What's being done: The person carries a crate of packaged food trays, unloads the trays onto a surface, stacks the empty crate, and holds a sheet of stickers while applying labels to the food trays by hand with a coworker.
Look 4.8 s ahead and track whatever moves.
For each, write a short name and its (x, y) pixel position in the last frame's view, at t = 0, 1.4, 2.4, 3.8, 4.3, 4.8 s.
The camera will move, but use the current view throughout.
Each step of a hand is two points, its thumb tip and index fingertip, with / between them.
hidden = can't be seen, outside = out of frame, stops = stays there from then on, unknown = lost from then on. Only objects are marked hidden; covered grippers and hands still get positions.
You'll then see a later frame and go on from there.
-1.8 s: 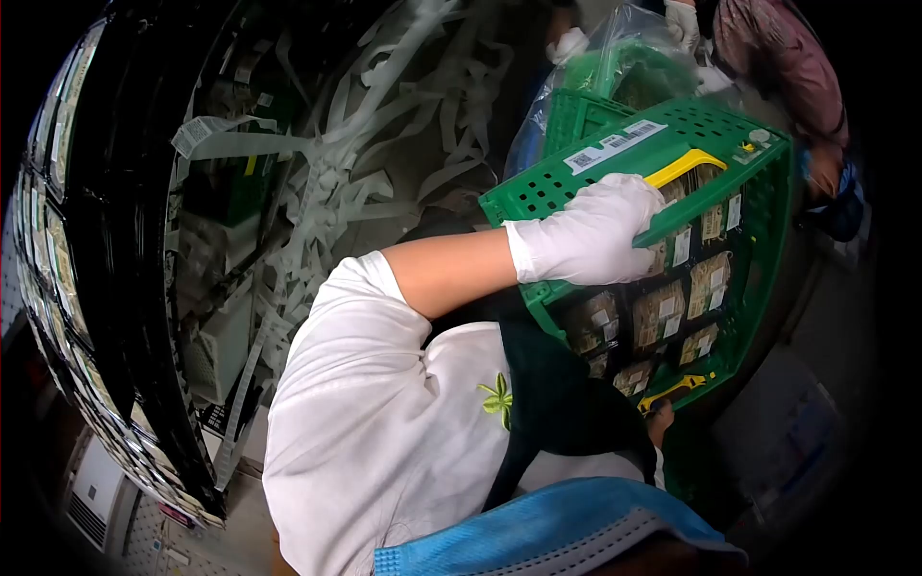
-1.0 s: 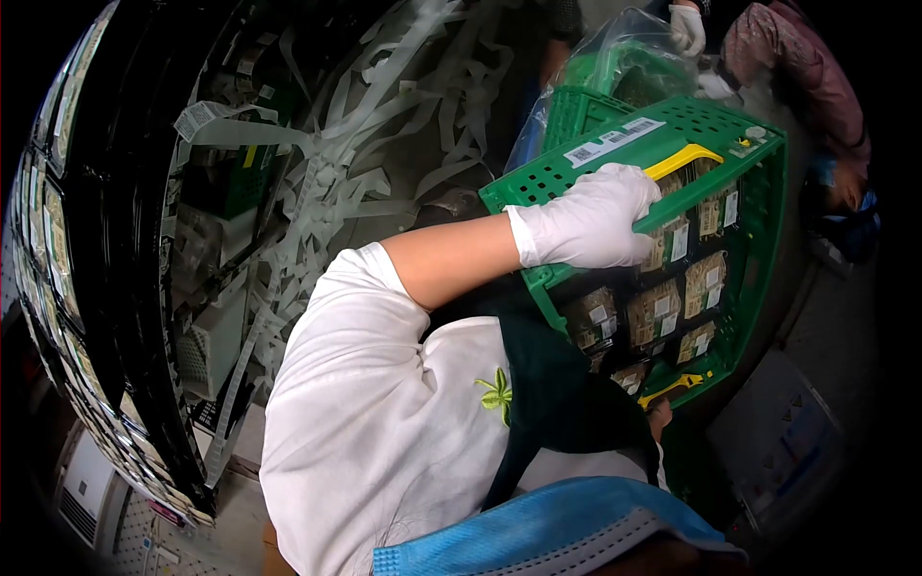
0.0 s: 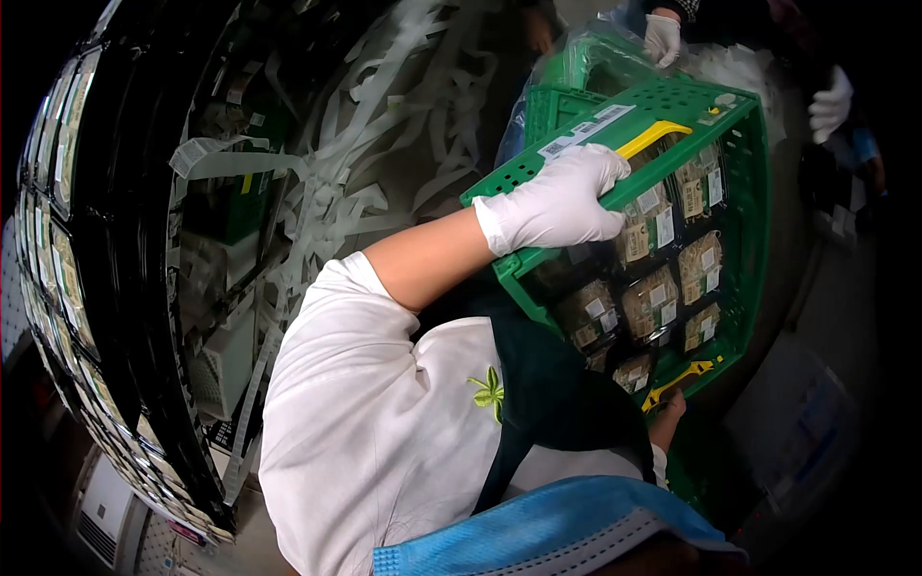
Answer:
left hand: (618, 218)/(625, 184) (612, 250)/(615, 199) (614, 257)/(614, 216) (616, 268)/(614, 227) stops

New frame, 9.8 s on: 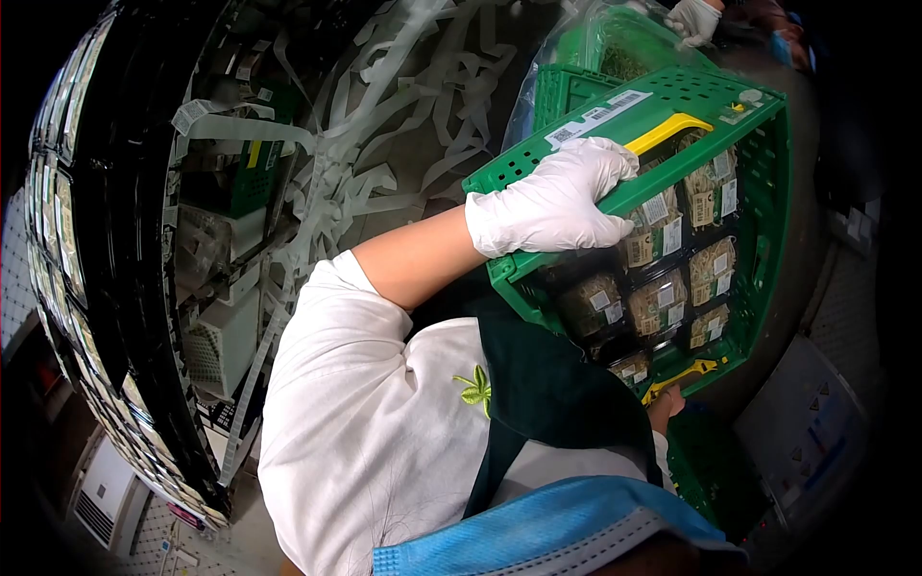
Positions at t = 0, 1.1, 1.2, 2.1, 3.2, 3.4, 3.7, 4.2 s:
green plastic crate with yellow handles: (648, 232) (649, 234) (649, 234) (656, 216) (669, 177) (680, 236) stops
labelled black tray of bean sprouts: hidden hidden hidden hidden hidden (52, 304) (52, 304) (60, 280)
labelled black tray of bean sprouts: hidden hidden hidden hidden (100, 357) (100, 357) (100, 357) (124, 328)
left hand: (623, 227)/(631, 187) (623, 236)/(634, 190) (625, 235)/(634, 190) (658, 73)/(668, 66) (215, 376)/(211, 342) (93, 447)/(93, 430) (52, 331)/(61, 325) (49, 308)/(59, 300)
right hand: (669, 377)/(671, 385) (674, 380)/(672, 391) (676, 380)/(674, 391) (711, 359)/(708, 363) (735, 284)/(752, 272) (624, 256)/(640, 219) (67, 358)/(69, 343) (69, 311)/(73, 290)

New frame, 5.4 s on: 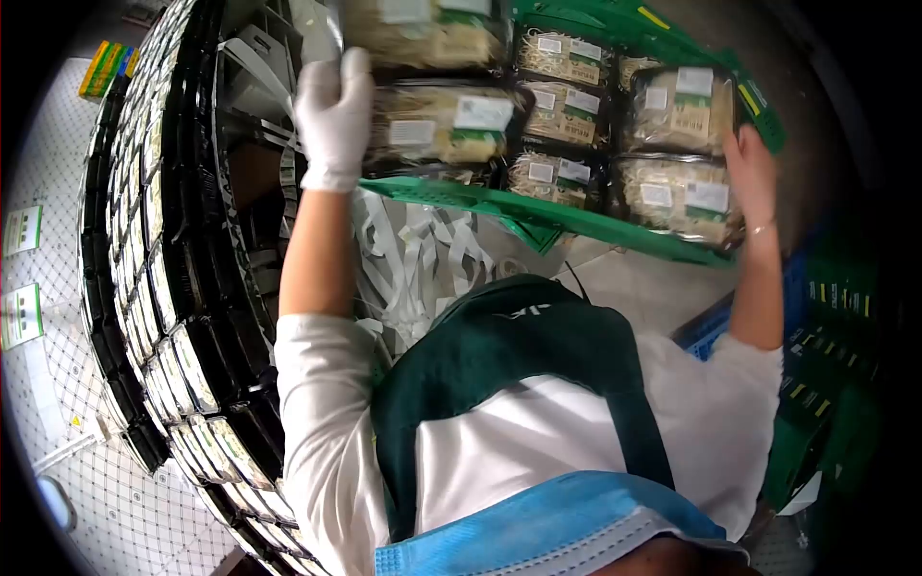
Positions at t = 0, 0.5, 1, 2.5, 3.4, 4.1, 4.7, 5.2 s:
labelled black tray of bean sprouts: (425, 32) (443, 24) outside (415, 15) (465, 27) (466, 36) (466, 36) hidden
labelled black tray of bean sprouts: (439, 125) (443, 145) (443, 145) (443, 145) (443, 145) (443, 148) (452, 143) hidden
labelled black tray of bean sprouts: (680, 109) (627, 46) (583, 43) (572, 37) (572, 37) (572, 37) (572, 37) hidden
labelled black tray of bean sprouts: (677, 199) (608, 165) (608, 165) (608, 165) (611, 173) (569, 163) (558, 144) hidden
left hand: (360, 58)/(349, 82) (389, 18)/(384, 28) outside (332, 22)/(329, 39) (521, 68)/(500, 54) (439, 123)/(441, 114) (641, 202)/(664, 177) (349, 277)/(346, 246)
right hand: (724, 126)/(738, 146) (680, 69)/(678, 71) (547, 52)/(548, 51) (454, 34)/outside (626, 208)/(620, 154) (547, 138)/(568, 141) (660, 165)/(652, 129) (601, 135)/(593, 102)

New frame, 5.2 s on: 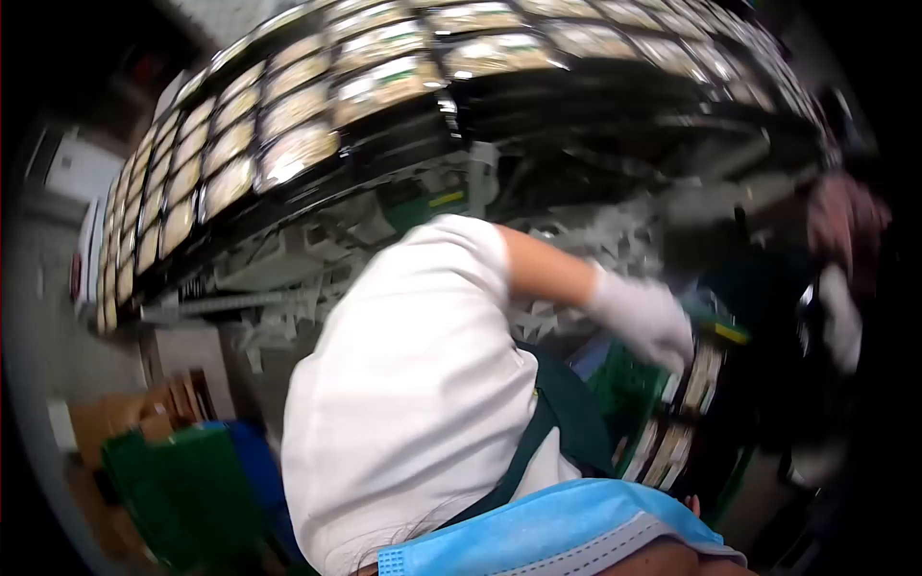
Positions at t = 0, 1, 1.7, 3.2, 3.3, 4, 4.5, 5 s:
labelled black tray of bean sprouts: hidden (194, 89) (189, 93) (183, 48) (196, 31) (688, 318) (716, 334) (714, 512)
labelled black tray of bean sprouts: hidden (262, 31) outside (302, 7) (434, 76) (678, 553) stops
labelled black tray of bean sprouts: hidden hidden (372, 9) (274, 98) (337, 196) (632, 575) (628, 538) (643, 564)
left hand: (675, 373)/(687, 363) (174, 108)/(173, 124) (163, 107)/(165, 109) (159, 58)/(152, 72) (166, 50)/(157, 65) (679, 268)/(657, 250) (717, 300)/(692, 270) (734, 483)/(733, 471)
right hand: (674, 502)/(693, 496) (291, 20)/(291, 26) outside (337, 6)/(368, 24) (448, 106)/(484, 146) (695, 530)/(698, 530) (597, 547)/(645, 546) (637, 567)/(679, 563)

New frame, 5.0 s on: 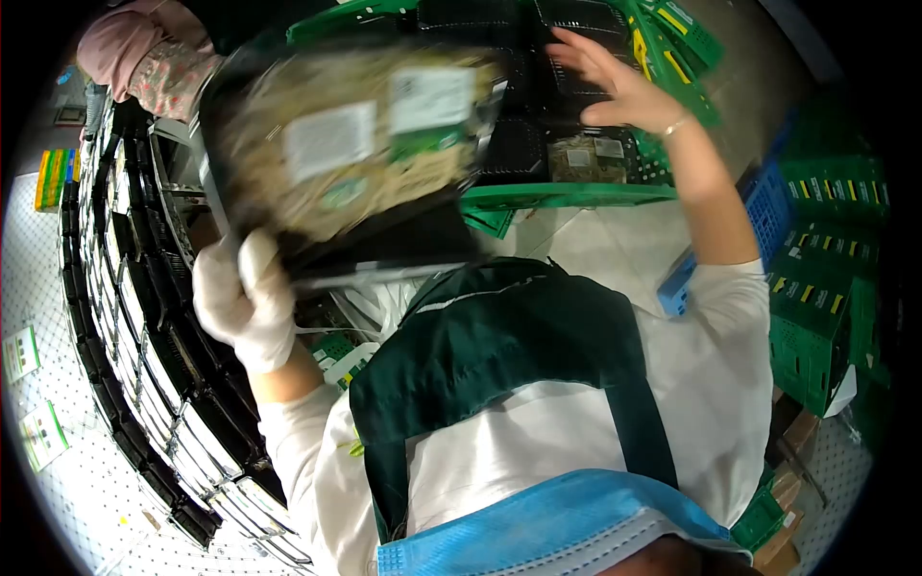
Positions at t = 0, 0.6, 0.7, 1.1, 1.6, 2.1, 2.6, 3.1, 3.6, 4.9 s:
green plastic crate with yellow handles: (504, 101) (504, 101) (504, 101) (504, 101) (480, 98) (556, 218) (664, 440) (617, 257) (633, 287) (741, 326)
labelled black tray of bean sprouts: (356, 40) (356, 40) (356, 40) (356, 40) (355, 41) (388, 97) (769, 549) (718, 8) (794, 155) hidden
labelled black tray of bean sprouts: (468, 14) (468, 14) (468, 14) (468, 14) (468, 16) (558, 100) (827, 431) (770, 260) (768, 343) hidden
labelled black tray of bean sprouts: (353, 144) (474, 156) (543, 122) (621, 148) (614, 143) (615, 330) outside (479, 451) (514, 488) hidden
labelled black tray of bean sprouts: (583, 17) (583, 17) (583, 17) (583, 17) (577, 19) (677, 140) (808, 459) (726, 438) (708, 462) hidden
labelled black tray of bean sprouts: (583, 84) (583, 84) (583, 84) (583, 84) (596, 71) (662, 251) (689, 566) (608, 463) (616, 488) hidden
left hand: (253, 232)/(255, 234) (348, 79)/(346, 77) (455, 17)/(454, 29) (583, 161)/(573, 163) (298, 92)/(292, 99) (298, 152)/(297, 181) (287, 136)/(271, 177) outside outside (634, 168)/(603, 142)
right hand: (579, 122)/(556, 36) (636, 142)/(647, 127) (658, 134)/(671, 126) (709, 179)/(714, 173) (639, 71)/(644, 83) (732, 303)/(727, 301) outside (608, 546)/(606, 535) (606, 534)/(607, 521) (777, 449)/(784, 446)

